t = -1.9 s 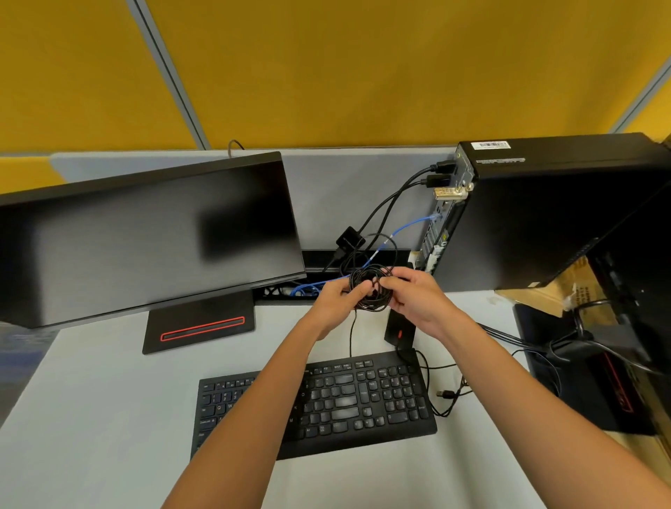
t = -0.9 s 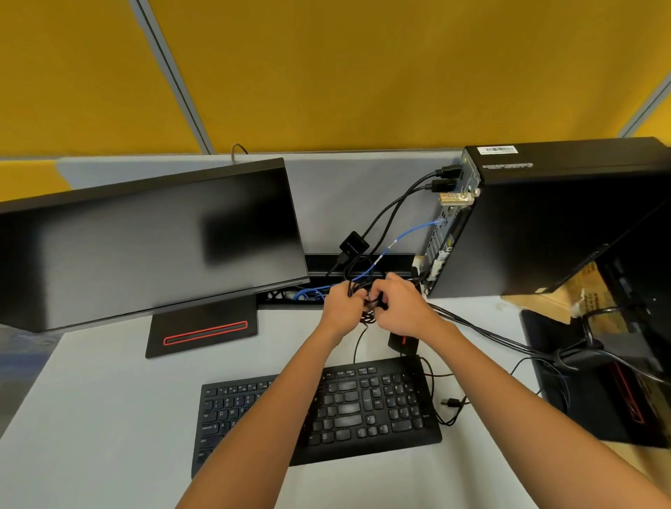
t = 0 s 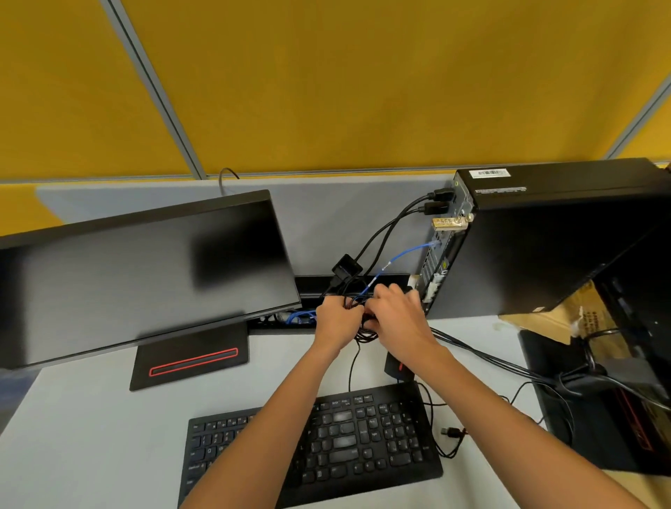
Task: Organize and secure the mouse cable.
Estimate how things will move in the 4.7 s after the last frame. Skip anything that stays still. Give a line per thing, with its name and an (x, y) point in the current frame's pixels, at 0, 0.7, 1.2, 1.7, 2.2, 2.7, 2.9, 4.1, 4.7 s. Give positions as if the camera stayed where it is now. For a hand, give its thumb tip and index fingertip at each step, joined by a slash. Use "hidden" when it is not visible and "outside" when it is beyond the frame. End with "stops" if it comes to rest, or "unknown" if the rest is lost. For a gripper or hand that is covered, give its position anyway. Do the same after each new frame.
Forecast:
black keyboard USB cable: (364, 320) (360, 303) (330, 318) (350, 300) (382, 307) (386, 305) (387, 306) (396, 281) (402, 292)
left hand: (357, 311)/(356, 317) (353, 292)/(359, 292) (328, 316)/(329, 317) (340, 289)/(352, 293) (397, 275)/(386, 287) (403, 281)/(396, 273) (407, 280)/(400, 274) (396, 256)/(397, 248) (414, 251)/(419, 236)
right hand: (362, 313)/(363, 307) (399, 264)/(391, 271) (472, 243)/(467, 240) (399, 277)/(390, 280) (398, 256)/(377, 259) (404, 262)/(390, 264) (417, 253)/(401, 264) (415, 255)/(410, 246) (422, 250)/(407, 249)

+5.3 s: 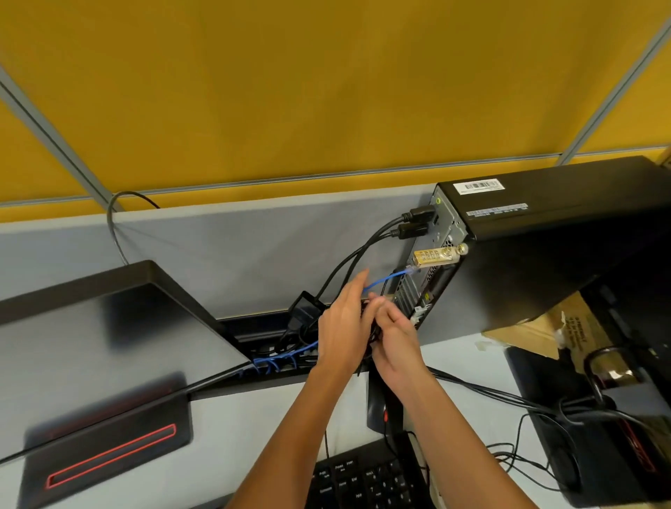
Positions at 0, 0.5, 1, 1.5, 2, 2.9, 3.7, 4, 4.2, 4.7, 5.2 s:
black keyboard USB cable: (373, 334) (301, 360) (295, 379) (265, 379) (292, 383) (275, 407) (286, 406) (300, 400) (334, 367) (268, 383) (274, 382)
left hand: (380, 295)/(370, 269) (291, 361)/(298, 346) (272, 385)/(292, 366) (249, 375)/(249, 353) (276, 384)/(284, 369) (276, 409)/(278, 390) (356, 325)/(358, 343) (379, 282)/(380, 296) (377, 266)/(388, 271) (391, 260)/(397, 257) (397, 259)/(401, 254)
right hand: (378, 305)/(364, 294) (367, 294)/(366, 291) (318, 388)/(304, 366) (304, 359)/(318, 369) (296, 411)/(291, 360) (349, 367)/(356, 381) (317, 352)/(316, 349) (336, 347)/(319, 335) (353, 350)/(336, 348) (387, 155)/(374, 165) (400, 175)/(407, 188)

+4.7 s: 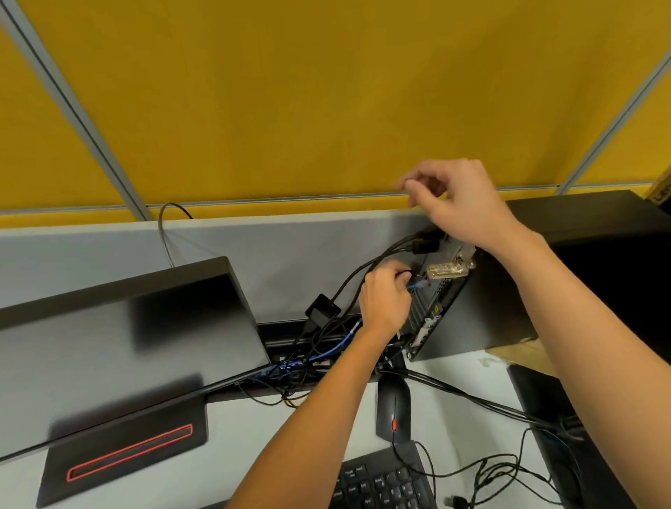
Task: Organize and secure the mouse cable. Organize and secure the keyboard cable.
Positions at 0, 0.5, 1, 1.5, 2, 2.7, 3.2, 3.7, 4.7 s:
black keyboard USB cable: (288, 383) (294, 382) (296, 373) (290, 392) (294, 401) (307, 404) (325, 394) (316, 389) (323, 390)
left hand: (404, 274)/(409, 272) (409, 274)/(413, 269) (409, 282)/(415, 275) (356, 368)/(366, 351) (274, 412)/(263, 380) (318, 424)/(302, 377) (325, 417)/(327, 385) (330, 407)/(330, 393) (319, 394)/(327, 387)
right hand: (408, 181)/(396, 189) (415, 198)/(422, 210) (405, 205)/(423, 214) (418, 186)/(419, 200) (327, 402)/(303, 358) (312, 407)/(307, 388) (329, 398)/(327, 393) (326, 395)/(307, 381) (331, 370)/(332, 372)

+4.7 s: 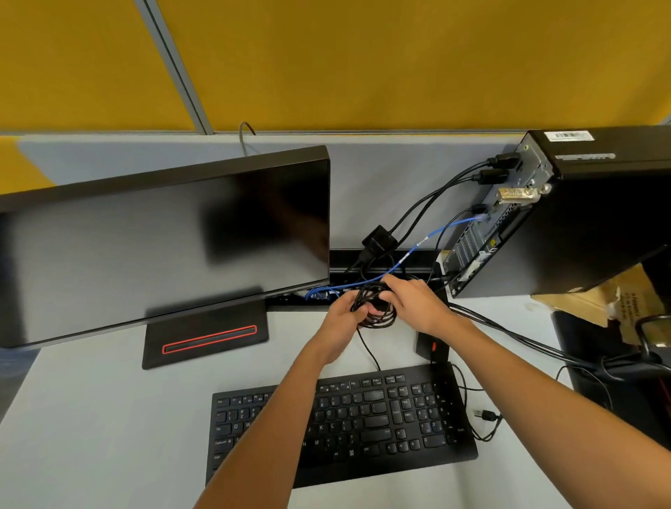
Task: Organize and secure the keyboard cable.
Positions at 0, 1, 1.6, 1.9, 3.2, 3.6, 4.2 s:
black keyboard USB cable: (374, 306) (352, 303) (351, 299) (355, 297) (359, 292) (345, 293) (343, 291)
left hand: (370, 310)/(377, 305) (349, 297)/(352, 290) (338, 296)/(352, 283) (336, 299)/(347, 277) (340, 295)/(353, 279) (333, 298)/(347, 293) (331, 304)/(330, 304)
right hand: (382, 291)/(382, 294) (373, 315)/(351, 288) (374, 270)/(366, 275) (394, 260)/(397, 263) (375, 288)/(372, 284) (367, 285)/(360, 283) (357, 290)/(357, 286)

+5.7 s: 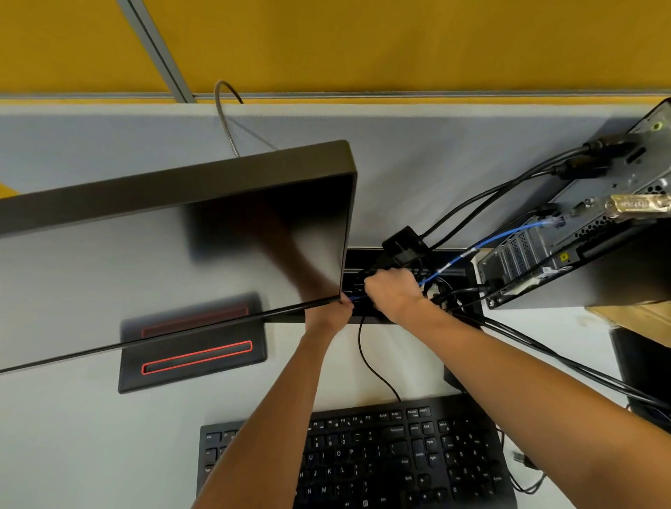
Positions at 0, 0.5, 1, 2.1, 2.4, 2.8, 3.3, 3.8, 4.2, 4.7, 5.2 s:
black keyboard USB cable: (359, 304) (358, 308) (358, 303) (377, 378) stops
blue ethernet cable: (451, 262) (450, 259) (455, 263) (557, 241) stops
thick black video cable: (465, 221) (465, 221) (465, 221) (475, 208) (480, 208) (490, 210) (483, 209) (491, 209) (491, 206) (501, 192) (485, 203)
left hand: (347, 301)/(348, 304) (325, 300)/(326, 310) (340, 296)/(334, 302) (401, 268)/(401, 262) (389, 284)/(398, 251) (379, 288)/(379, 276) (354, 294)/(359, 274) (353, 286)/(358, 275) (374, 287)/(371, 268) (396, 267)/(392, 259) (367, 289)/(371, 266)
right hand: (384, 291)/(376, 288) (395, 325)/(379, 310) (394, 300)/(379, 294) (427, 274)/(413, 259) (439, 262)/(424, 258) (438, 273)/(419, 263) (397, 259)/(395, 250) (389, 261)/(386, 260) (408, 253)/(407, 256) (455, 230)/(445, 222) (440, 276)/(432, 270)

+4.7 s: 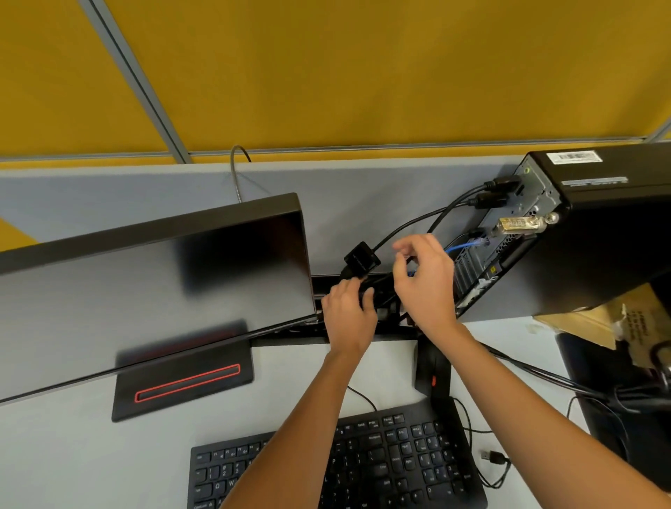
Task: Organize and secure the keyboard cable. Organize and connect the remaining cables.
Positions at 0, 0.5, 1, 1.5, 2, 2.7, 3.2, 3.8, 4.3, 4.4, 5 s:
black keyboard USB cable: (360, 395) (360, 395) (360, 395) (376, 320) (342, 327) (345, 357) stops
black mouse USB cable: (495, 464) (495, 464) (495, 464) (495, 464) (495, 464) (495, 464) (495, 464) (495, 464) (526, 469) (536, 478) (559, 457)
black mouse with red wheel: (432, 370) (432, 370) (432, 370) (432, 370) (432, 370) (432, 370) (432, 370) (432, 370) (432, 370) (432, 370) (302, 421)
thick black video cable: (436, 221) (429, 231) (444, 228) (419, 243) stops
left hand: (364, 288)/(361, 282) (343, 310)/(345, 289) (369, 303)/(377, 294) (349, 326)/(360, 305) (322, 318)/(321, 321) (348, 338)/(326, 318) outside/(346, 406) outside/(351, 412) outside/(340, 397) (338, 489)/(345, 389) (369, 376)/(383, 396)
right hand: (405, 253)/(397, 247) (402, 294)/(395, 289) (409, 272)/(404, 279) (414, 324)/(398, 322) (368, 331)/(354, 317) (378, 367)/(370, 344) outside/(354, 412) outside/(362, 411) (507, 416)/(514, 404) (506, 400)/(509, 405) (517, 367)/(517, 373)

